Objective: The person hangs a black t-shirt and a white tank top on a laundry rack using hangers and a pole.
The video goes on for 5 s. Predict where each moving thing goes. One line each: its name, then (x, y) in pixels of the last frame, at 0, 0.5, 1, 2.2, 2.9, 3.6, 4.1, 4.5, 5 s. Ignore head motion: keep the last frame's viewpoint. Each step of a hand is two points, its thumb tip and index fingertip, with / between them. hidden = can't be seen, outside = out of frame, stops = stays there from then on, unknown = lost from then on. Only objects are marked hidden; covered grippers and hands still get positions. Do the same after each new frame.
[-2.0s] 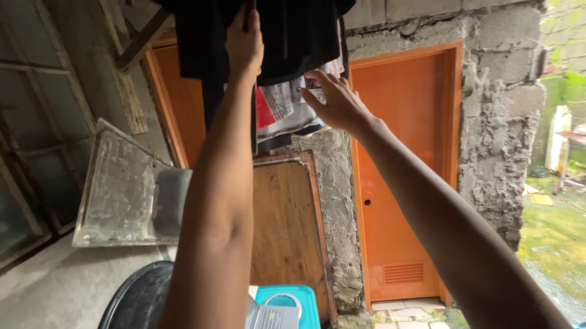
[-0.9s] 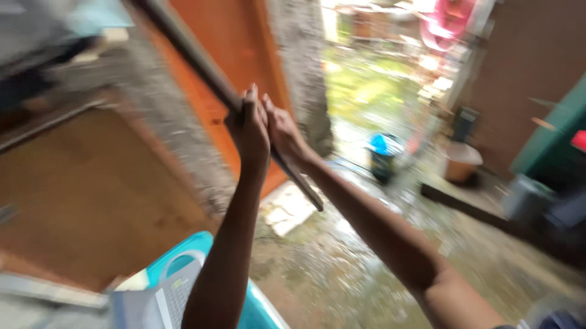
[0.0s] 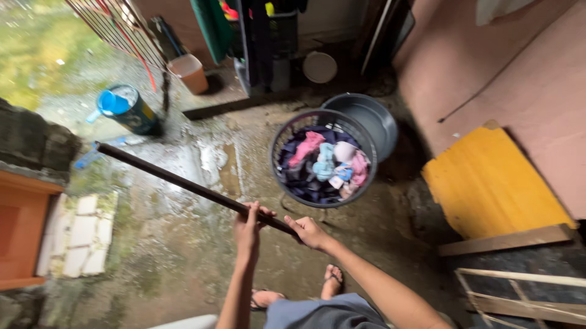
brown wooden pole: (215, 196) (310, 201) (320, 181) (289, 132) (294, 153) stops
blue plastic hanger: hidden hidden hidden hidden hidden hidden outside (323, 100) (299, 181)
left hand: (254, 203)/(256, 207) (246, 191)/(259, 194) (257, 177)/(263, 180) (303, 140)/(303, 140) outside outside outside (317, 137)/(332, 139) (328, 208)/(315, 205)
right hand: (286, 218)/(299, 237) (352, 199)/(353, 189) (356, 165)/(351, 158) (329, 114)/(325, 99) outside outside outside (335, 81)/(328, 88) (310, 174)/(308, 175)

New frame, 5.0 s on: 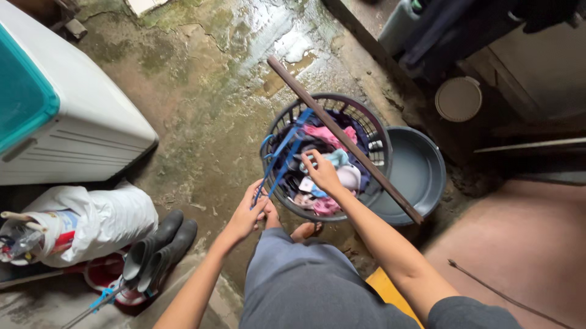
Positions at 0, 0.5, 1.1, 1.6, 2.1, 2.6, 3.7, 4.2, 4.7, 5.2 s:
blue plastic hanger: (283, 154) (243, 134) (239, 150) (236, 153) (228, 155) (236, 151) (236, 132) (264, 104) (236, 122) (158, 129)
black t-shirt: (307, 151) (307, 151) (306, 163) (266, 131) (275, 132) (270, 138) (274, 147) (305, 153) (305, 154) (293, 138)
pink garment: (330, 136) (330, 136) (330, 136) (330, 136) (327, 136) (346, 140) stops
navy blue garment: (291, 178) (291, 178) (291, 178) (291, 178) (291, 178) (291, 178) (291, 178) (291, 178) (314, 141) (321, 159)
left hand: (267, 200)/(266, 184) (249, 183)/(243, 170) (252, 193)/(244, 184) (256, 194)/(246, 185) (252, 194)/(241, 185) (255, 193)/(243, 183) (260, 177)/(251, 172) (301, 160)/(291, 148) (283, 154)/(277, 147) (246, 142)/(234, 125)
right hand: (304, 160)/(302, 157) (282, 170)/(273, 139) (306, 184)/(307, 174) (274, 167)/(268, 152) (288, 151)/(298, 152) (267, 154)/(273, 144) (277, 151)/(282, 146) (300, 155)/(299, 150) (320, 187)/(313, 165) (329, 187)/(326, 160)

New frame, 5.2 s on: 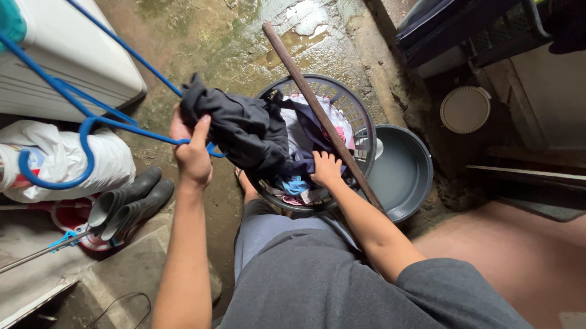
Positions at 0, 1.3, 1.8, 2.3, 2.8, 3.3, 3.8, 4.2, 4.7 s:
blue plastic hanger: (96, 82) (187, 97) (218, 88) (127, 128) (56, 119) outside outside outside outside
black t-shirt: (238, 128) (258, 155) (265, 159) (247, 169) (216, 153) (123, 138) (63, 146) (83, 140) (69, 141)
navy blue garment: (309, 146) (309, 133) (268, 187) stops
left hand: (206, 117)/(196, 95) (246, 151)/(245, 136) (258, 156)/(257, 141) (237, 166)/(233, 155) (173, 163)/(162, 142) (69, 141)/(32, 121) outside outside outside
right hand: (309, 177)/(313, 149) (298, 178)/(306, 152) (291, 175)/(290, 163) (260, 178)/(251, 161) (215, 134)/(204, 111) (138, 111)/(134, 89) (139, 80)/(151, 82) (171, 52)/(162, 39) (74, 23)/(70, 43)

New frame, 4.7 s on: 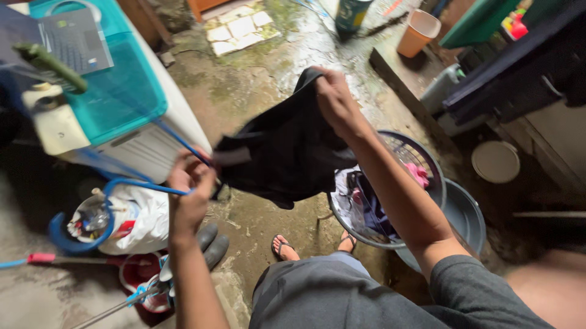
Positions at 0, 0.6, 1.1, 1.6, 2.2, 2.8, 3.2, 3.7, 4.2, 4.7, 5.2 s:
blue plastic hanger: (128, 155) (215, 184) (233, 180) (236, 169) (238, 167) (257, 165) (256, 176) (278, 157) (267, 154) (249, 158) (275, 158)
black t-shirt: (286, 151) (277, 141) (284, 135) (294, 151) (300, 152) (284, 164) (287, 158) (293, 136) (280, 133) (260, 134) (284, 148)
left hand: (215, 167)/(205, 157) (204, 231)/(216, 238) (209, 221)/(212, 239) (203, 208)/(203, 217) (199, 198)/(191, 206) (226, 188)/(227, 205) (223, 202)/(221, 222) (273, 185)/(280, 183) (264, 179)/(274, 187) (250, 190)/(273, 198) (264, 192)/(267, 211)
right hand: (316, 78)/(306, 90) (261, 96)/(267, 94) (270, 103)/(274, 94) (288, 109)/(290, 101) (291, 122)/(298, 115) (260, 132)/(272, 132) (268, 83)/(282, 99) (267, 101)/(254, 103) (265, 128)/(265, 97) (283, 118)/(282, 110) (272, 187)/(272, 179)

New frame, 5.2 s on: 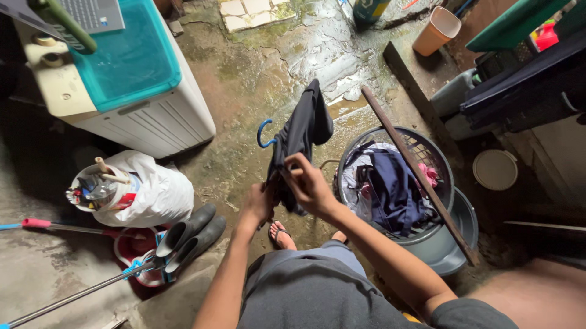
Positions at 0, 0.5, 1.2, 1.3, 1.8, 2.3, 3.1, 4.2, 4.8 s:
blue plastic hanger: (288, 146) (308, 146) (317, 119) (326, 117) (303, 153) (295, 167) (311, 158) (290, 159) (282, 157)
black t-shirt: (300, 137) (319, 126) (328, 143) (325, 151) (282, 190) (293, 196) (315, 178) (310, 176) (304, 178)
left hand: (274, 180)/(274, 199) (294, 178)/(291, 198) (306, 204)/(298, 186) (285, 205)/(280, 192) (221, 183)/(210, 172) (279, 181)/(275, 165) (303, 159)/(300, 158) (294, 155)/(284, 144) (266, 129)/(273, 146)
right hand: (287, 175)/(288, 168) (307, 158)/(321, 127) (324, 119)/(336, 110) (335, 120)/(344, 112) (324, 155)/(326, 154) (310, 170)/(319, 164) (345, 144)/(336, 135) (342, 143)/(354, 146) (348, 137)/(355, 139)

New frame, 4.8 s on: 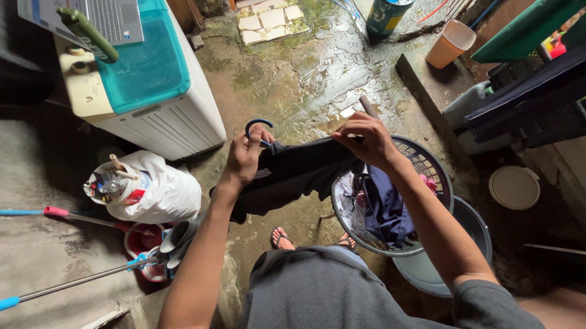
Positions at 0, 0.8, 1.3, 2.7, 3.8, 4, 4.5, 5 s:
brown wooden pole: (370, 110) (370, 110) (370, 110) (441, 164) (571, 50) (423, 94) (337, 191) (323, 164)
blue plastic hanger: (273, 153) (275, 142) (276, 145) (396, 211) (374, 181) (354, 151) (356, 9) outside
black t-shirt: (293, 174) (281, 165) (277, 176) (375, 225) (371, 208) (347, 193) (321, 84) (354, 90)
left hand: (258, 126)/(267, 143) (265, 109)/(262, 133) (270, 122)/(270, 124) (405, 173)/(399, 180) (311, 80)/(312, 93) (287, 135)/(281, 138) (298, 156)/(292, 165) (296, 146)/(295, 156)
right hand: (336, 136)/(343, 138) (333, 145)/(332, 141) (295, 150)/(300, 139) (399, 226)/(399, 238) (391, 196)/(395, 196) (376, 160)/(391, 167) (388, 44)/(401, 52) (401, 19)/(411, 25)

